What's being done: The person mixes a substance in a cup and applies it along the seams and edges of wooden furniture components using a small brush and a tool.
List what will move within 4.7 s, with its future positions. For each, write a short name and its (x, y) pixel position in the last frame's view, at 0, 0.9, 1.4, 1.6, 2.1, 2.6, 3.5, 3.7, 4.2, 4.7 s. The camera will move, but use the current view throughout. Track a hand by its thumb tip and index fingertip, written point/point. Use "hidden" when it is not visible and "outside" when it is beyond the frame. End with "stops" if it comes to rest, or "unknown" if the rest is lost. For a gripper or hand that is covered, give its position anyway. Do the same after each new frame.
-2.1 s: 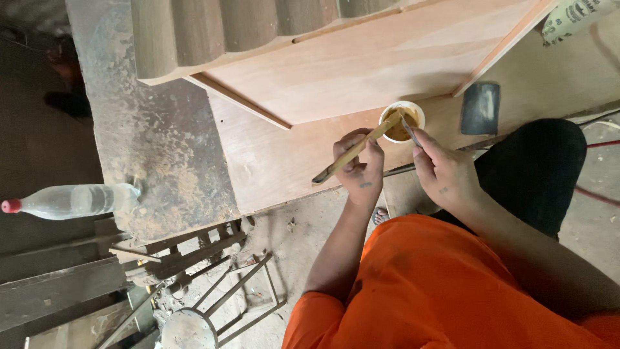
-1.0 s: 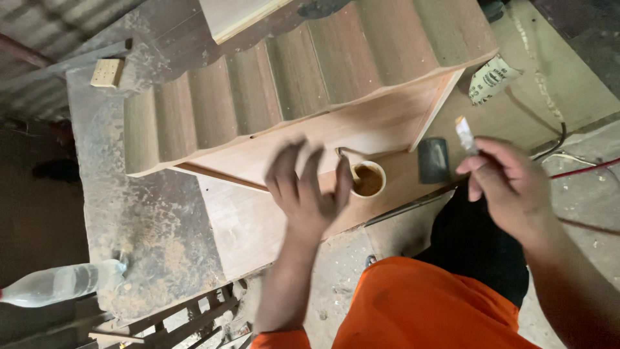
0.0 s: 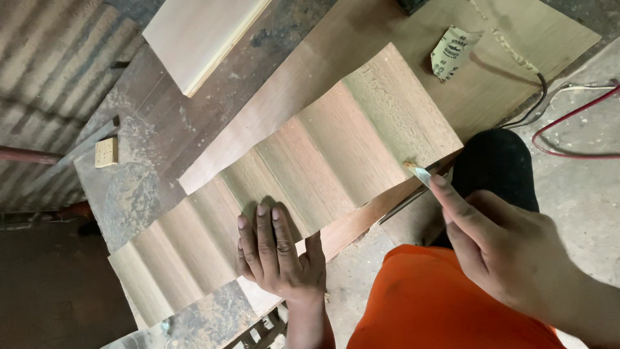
wooden drawer with fluted front: (286, 179) (294, 192) (293, 197) (295, 195) (291, 196) (290, 194) (291, 202) stops
small metal putty knife: (422, 175) (437, 204) (437, 201) (490, 189) (472, 173) (474, 187) (454, 199) (441, 207) (445, 213) (436, 211)
left hand: (315, 233)/(277, 211) (325, 252)/(289, 229) (326, 257)/(290, 235) (326, 256)/(289, 234) (323, 252)/(290, 231) (322, 256)/(290, 235) (322, 264)/(291, 243) stops
right hand: (460, 217)/(439, 181) (478, 243)/(453, 205) (475, 247)/(449, 204) (544, 230)/(516, 184) (492, 231)/(479, 185) (485, 249)/(482, 199) (488, 256)/(469, 201) (471, 255)/(453, 208) (483, 268)/(459, 219) (472, 259)/(439, 210)

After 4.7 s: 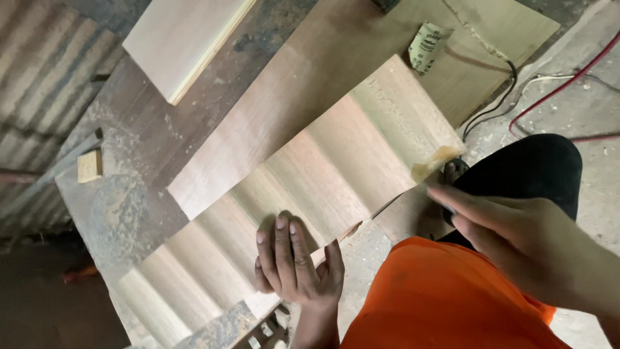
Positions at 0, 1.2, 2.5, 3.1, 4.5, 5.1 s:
wooden drawer with fluted front: (289, 194) (298, 197) (301, 205) (286, 199) (303, 224) (278, 179)
small metal putty knife: (429, 184) (439, 184) (479, 176) (474, 164) (394, 266) (374, 234)
left hand: (327, 240)/(294, 225) (334, 242)/(298, 228) (336, 252)/(303, 232) (300, 256)/(259, 267) (286, 302)/(254, 314) (259, 259)/(205, 286)
right hand: (466, 226)/(432, 184) (475, 225)/(451, 182) (513, 216)/(489, 166) (475, 178)/(462, 200) (401, 257)/(391, 251) (387, 229)/(378, 226)

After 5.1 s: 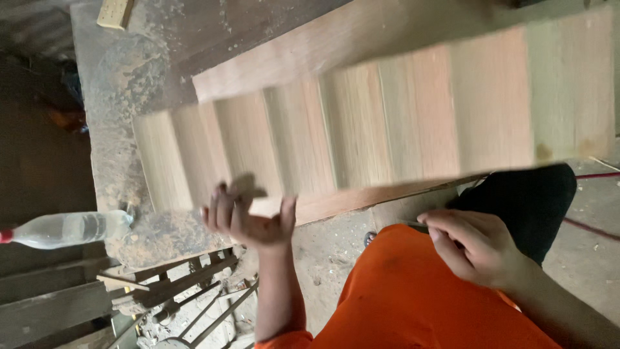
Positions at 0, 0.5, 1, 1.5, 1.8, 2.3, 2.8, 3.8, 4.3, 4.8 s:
wooden drawer with fluted front: (368, 126) (334, 102) (325, 118) (325, 118) (325, 118) (325, 118) (325, 118) (325, 118) (334, 75) (361, 154)
small metal putty knife: (418, 226) (420, 191) (407, 168) (422, 176) (421, 175) (401, 174) (407, 161) (419, 166) (556, 115) (477, 113)
left hand: (297, 197)/(235, 198) (284, 123)/(228, 123) (350, 170)/(308, 148) (334, 165)/(309, 138) (332, 166)/(311, 137) (372, 170)/(366, 159) (340, 180)/(349, 173) (377, 174)/(365, 158) (382, 114)/(318, 65) (379, 212)/(338, 180)
right hand: (435, 228)/(428, 221) (435, 203)/(430, 193) (421, 173)/(416, 166) (437, 186)/(432, 178) (436, 186)/(431, 178) (411, 182)/(410, 175) (419, 172)/(417, 166) (429, 178)/(426, 170) (573, 123)/(565, 103) (513, 83)/(484, 97)

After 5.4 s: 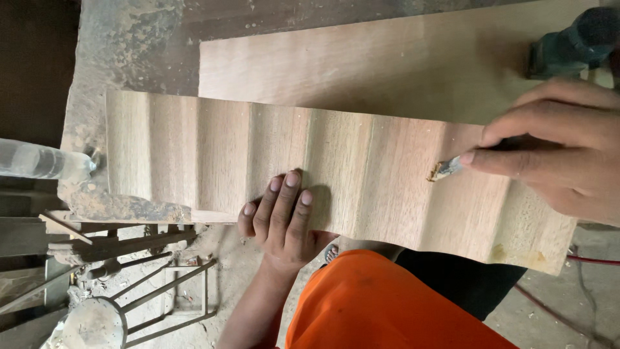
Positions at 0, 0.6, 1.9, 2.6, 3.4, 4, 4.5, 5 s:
wooden drawer with fluted front: (337, 174) (338, 177) (340, 174) (339, 171) (345, 167) (345, 173) (342, 181) (338, 190)
small metal putty knife: (449, 168) (454, 176) (438, 212) (444, 233) (470, 261) (422, 249) (415, 273) (410, 281)
left hand: (334, 238)/(306, 194) (334, 240)/(308, 195) (335, 239)/(309, 196) (336, 237)/(311, 197) (336, 234)/(310, 191) (331, 241)/(305, 203) (329, 250)/(304, 214) (329, 253)/(304, 223)
right hand: (497, 135)/(459, 157) (497, 159)/(468, 165) (484, 185)/(448, 203) (485, 232)/(456, 222) (496, 291)/(485, 257) (421, 285)/(436, 265) (425, 315)/(432, 282) (419, 322)/(421, 291)

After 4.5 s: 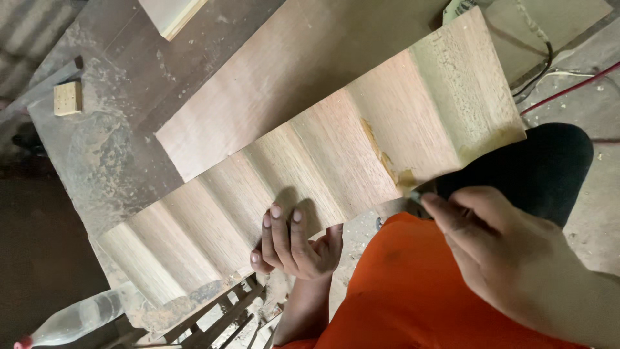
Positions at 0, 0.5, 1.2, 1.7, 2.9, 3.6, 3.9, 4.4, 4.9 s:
wooden drawer with fluted front: (315, 165) (316, 174) (321, 189) (324, 189) (315, 196) (309, 202) (305, 201) (307, 202) (320, 199)
small metal putty knife: (416, 196) (413, 205) (398, 132) (389, 154) (454, 111) (432, 101) (427, 97) (439, 98) (484, 100)
left hand: (335, 226)/(296, 212) (339, 229)/(302, 219) (346, 251)/(321, 236) (344, 251)/(326, 243) (346, 254)/(331, 234) (315, 242)/(326, 240) (310, 239)/(323, 240) stops
right hand: (450, 225)/(430, 193) (445, 233)/(426, 206) (437, 169)/(413, 138) (421, 191)/(404, 164) (471, 132)/(513, 186) (448, 89)/(442, 91) (454, 54)/(435, 91) (454, 87)/(443, 87) (526, 116)/(500, 98)

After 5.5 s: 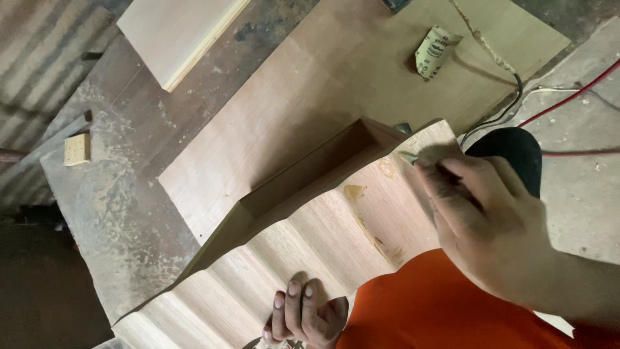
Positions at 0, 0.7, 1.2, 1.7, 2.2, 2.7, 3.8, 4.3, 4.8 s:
wooden drawer with fluted front: (300, 244) (300, 244) (298, 241) (302, 240) (295, 244) (290, 244) stops
small metal putty knife: (411, 159) (412, 156) (468, 130) (444, 137) (451, 149) (437, 147) (348, 193) (343, 211) (329, 217)
left hand: (296, 295)/(309, 290) (297, 294)/(311, 289) (306, 286)/(312, 287) (327, 295)/(315, 285) (335, 302)/(313, 290) (336, 295)/(311, 283) (304, 279)/(313, 282) (302, 280)/(308, 284) (309, 282)/(315, 283)
right hand: (442, 169)/(422, 161) (465, 167)/(415, 151) (496, 137)/(482, 128) (496, 146)/(460, 140) (468, 183)/(463, 160) (448, 169)/(443, 152) (381, 217)/(355, 202) (364, 229)/(348, 219) (358, 248)/(339, 223)

